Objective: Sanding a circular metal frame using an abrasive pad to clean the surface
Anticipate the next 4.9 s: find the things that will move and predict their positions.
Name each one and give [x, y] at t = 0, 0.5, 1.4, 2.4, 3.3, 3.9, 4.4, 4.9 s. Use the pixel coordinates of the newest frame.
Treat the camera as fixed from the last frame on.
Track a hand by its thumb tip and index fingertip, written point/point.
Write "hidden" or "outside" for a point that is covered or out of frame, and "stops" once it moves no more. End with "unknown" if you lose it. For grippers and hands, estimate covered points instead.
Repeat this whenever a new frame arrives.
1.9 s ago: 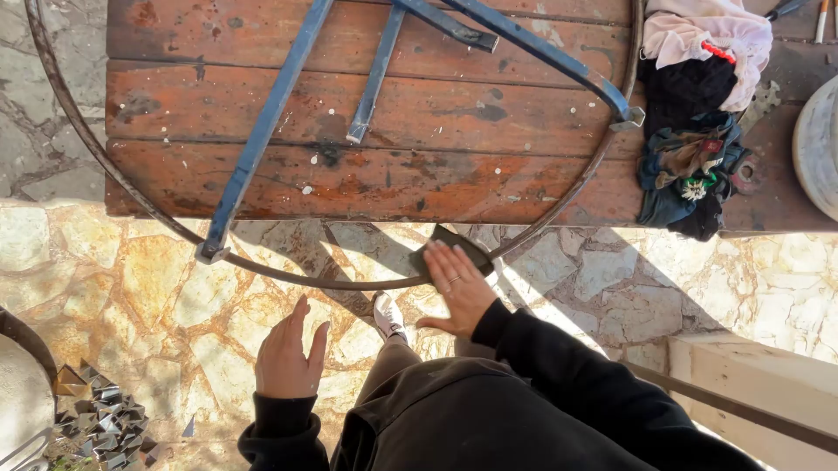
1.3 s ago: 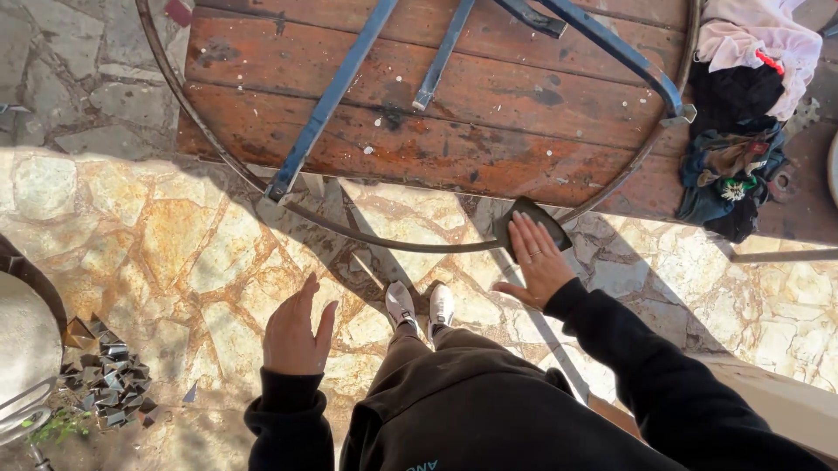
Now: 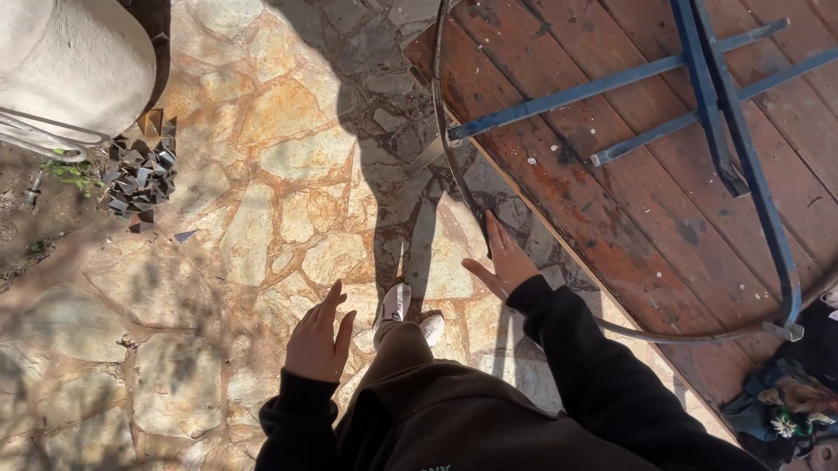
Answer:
dark abrasive pad: [488, 235] [530, 262] [493, 216] [476, 178] [470, 176] [456, 198] [452, 183] [466, 191]
left hand: [352, 315]/[339, 282] [388, 205]/[390, 173] [324, 123]/[336, 96] [303, 164]/[311, 134] [312, 163]/[336, 149] [319, 167]/[334, 142] [321, 166]/[335, 145] [462, 108]/[475, 86]
right hand: [462, 264]/[488, 211] [469, 281]/[516, 244] [414, 241]/[467, 204] [426, 200]/[446, 163] [435, 193]/[440, 157] [462, 194]/[467, 188] [456, 175]/[461, 172] [462, 187]/[466, 180]

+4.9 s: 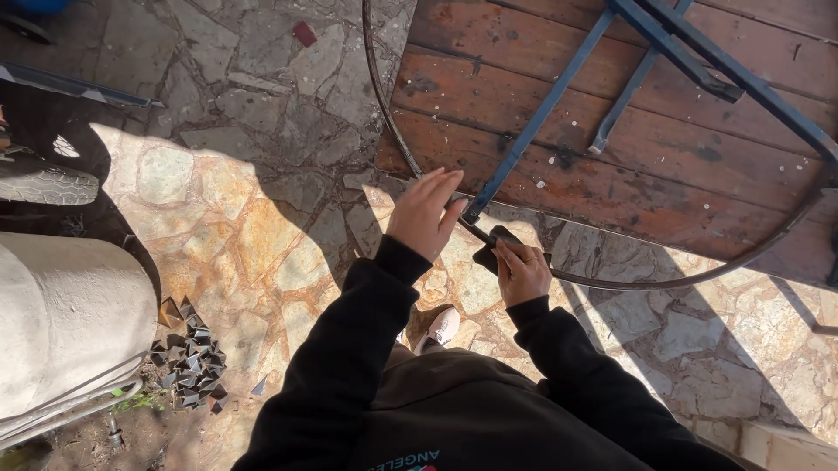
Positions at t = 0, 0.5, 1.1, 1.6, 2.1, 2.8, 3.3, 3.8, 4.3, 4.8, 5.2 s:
dark abrasive pad: [501, 251] [583, 280] [654, 286] [578, 273] [543, 268] [529, 264] [525, 256] [569, 271] [503, 249] [488, 246] [534, 267]
left hand: [465, 203]/[462, 176] [512, 172]/[497, 142] [507, 172]/[492, 145] [506, 170]/[491, 142] [509, 168]/[488, 135] [512, 171]/[487, 138] [513, 171]/[486, 141] [513, 175]/[483, 143] [507, 172]/[496, 126] [563, 198]/[582, 156] [562, 197]/[582, 161]
right hand: [495, 249]/[496, 242] [561, 280]/[558, 273] [613, 286]/[645, 273] [511, 293]/[571, 259] [486, 292]/[536, 255] [491, 300]/[523, 252] [481, 293]/[518, 246] [497, 286]/[558, 260] [427, 260]/[499, 227] [411, 220]/[489, 230] [464, 234]/[543, 248]

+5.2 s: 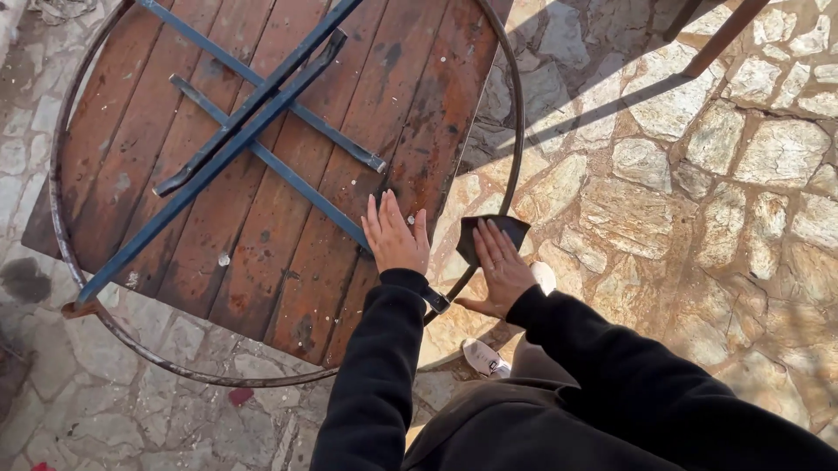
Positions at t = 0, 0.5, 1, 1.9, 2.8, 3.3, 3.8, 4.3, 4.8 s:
dark abrasive pad: [492, 239] [504, 217] [518, 114] [518, 127] [517, 105] [523, 112] [515, 180] [483, 262] [492, 232]
left hand: [424, 212]/[390, 191] [420, 209]/[388, 191] [415, 210]/[389, 195] [416, 213]/[393, 204] [416, 214]/[390, 209] [418, 211]/[392, 207] [418, 214]/[394, 209] stops
right hand: [454, 305]/[474, 229] [473, 288]/[499, 216] [530, 166]/[503, 119] [537, 178]/[502, 136] [552, 130]/[514, 125] [554, 142]/[515, 132] [540, 212]/[498, 193] [514, 303]/[467, 272] [522, 269]/[475, 237]

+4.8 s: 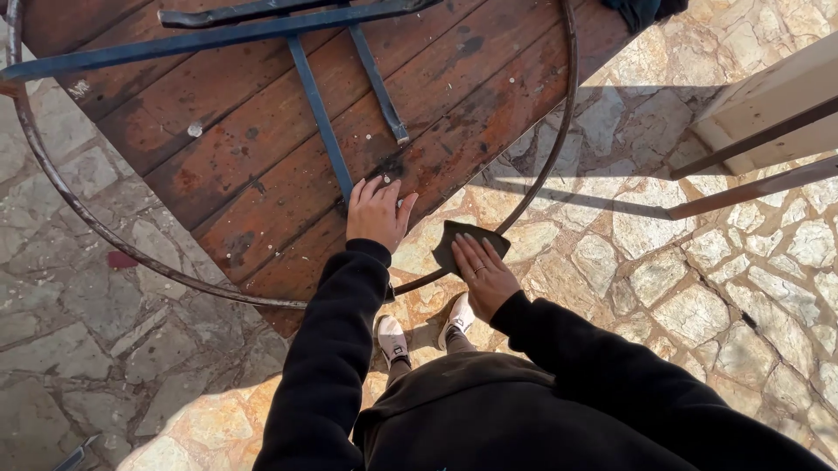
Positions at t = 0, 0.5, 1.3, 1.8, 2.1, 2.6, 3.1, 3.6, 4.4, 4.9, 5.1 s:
dark abrasive pad: [470, 247] [506, 218] [469, 244] [455, 258] [446, 256] [519, 211] [561, 155] [522, 195] [556, 143] [539, 162] [535, 165]
right hand: [475, 293]/[453, 244] [494, 267]/[495, 212] [440, 298]/[452, 243] [416, 306]/[433, 255] [408, 307]/[427, 253] [474, 257]/[509, 205] [529, 214]/[546, 147] [502, 248]/[506, 189] [535, 199]/[550, 137] [509, 180]/[544, 149] [503, 182]/[541, 153]

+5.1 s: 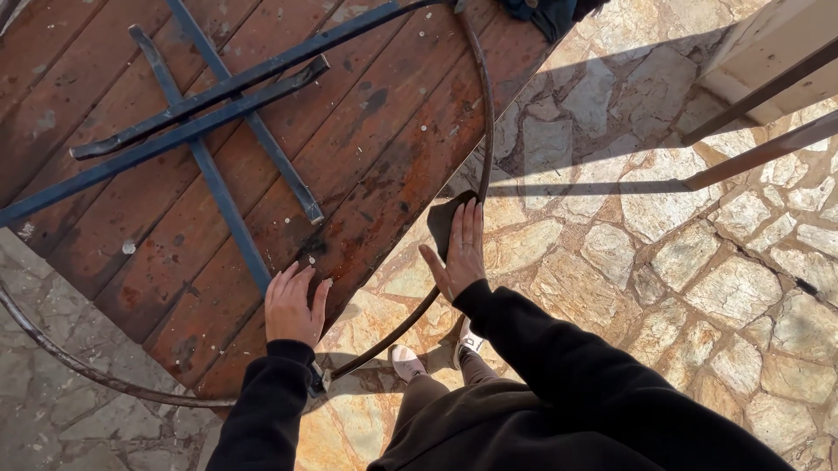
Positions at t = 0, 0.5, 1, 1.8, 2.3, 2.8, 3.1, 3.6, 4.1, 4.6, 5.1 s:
dark abrasive pad: [452, 221] [482, 148] [476, 154] [477, 84] [484, 106] [481, 75] [487, 95] [475, 53] [480, 69] [487, 91] [473, 42]
left hand: [330, 283]/[314, 272] [331, 285]/[314, 275] [332, 286]/[316, 277] [325, 284]/[315, 267] [304, 275]/[275, 255] [280, 267]/[245, 263] [281, 272]/[245, 269] [282, 273]/[247, 269] [284, 273]/[247, 269] stops
right hand: [419, 247]/[459, 205] [448, 169]/[491, 128] [437, 185]/[483, 136] [444, 110]/[473, 61] [457, 144]/[482, 88] [450, 115]/[473, 56] [460, 139]/[478, 79] [443, 91]/[466, 37] [451, 105]/[474, 50] [460, 130]/[479, 72] [442, 67]/[463, 22]

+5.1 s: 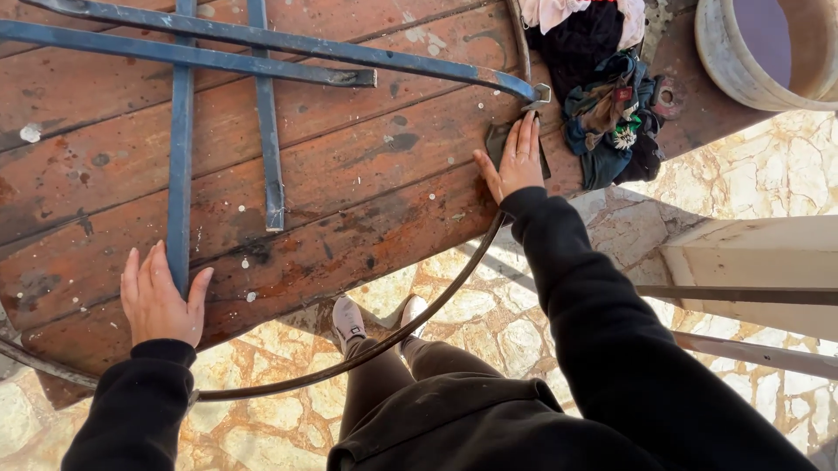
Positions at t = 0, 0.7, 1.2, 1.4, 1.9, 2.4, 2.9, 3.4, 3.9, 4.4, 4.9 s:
dark abrasive pad: [516, 147] [490, 213] [505, 187] [472, 253] [451, 273] [464, 252] [425, 302] [382, 343] [432, 290] [463, 254] [475, 236]
left hand: [205, 271]/[159, 246] [207, 271]/[165, 248] [215, 268]/[165, 244] [220, 274]/[166, 247] [223, 273]/[172, 249] [215, 272]/[170, 249] [214, 273]/[172, 252] [214, 273]/[173, 253] [210, 271]/[170, 252] [207, 269]/[166, 251] [201, 269]/[166, 250]
right hand: [476, 152]/[518, 120] [452, 226]/[500, 191] [464, 190]/[514, 158] [429, 273]/[482, 238] [404, 284]/[465, 258] [427, 249]/[484, 235] [385, 301]/[444, 287] [335, 346]/[404, 325] [390, 290]/[452, 273] [414, 252]/[473, 235] [431, 243]/[487, 213]

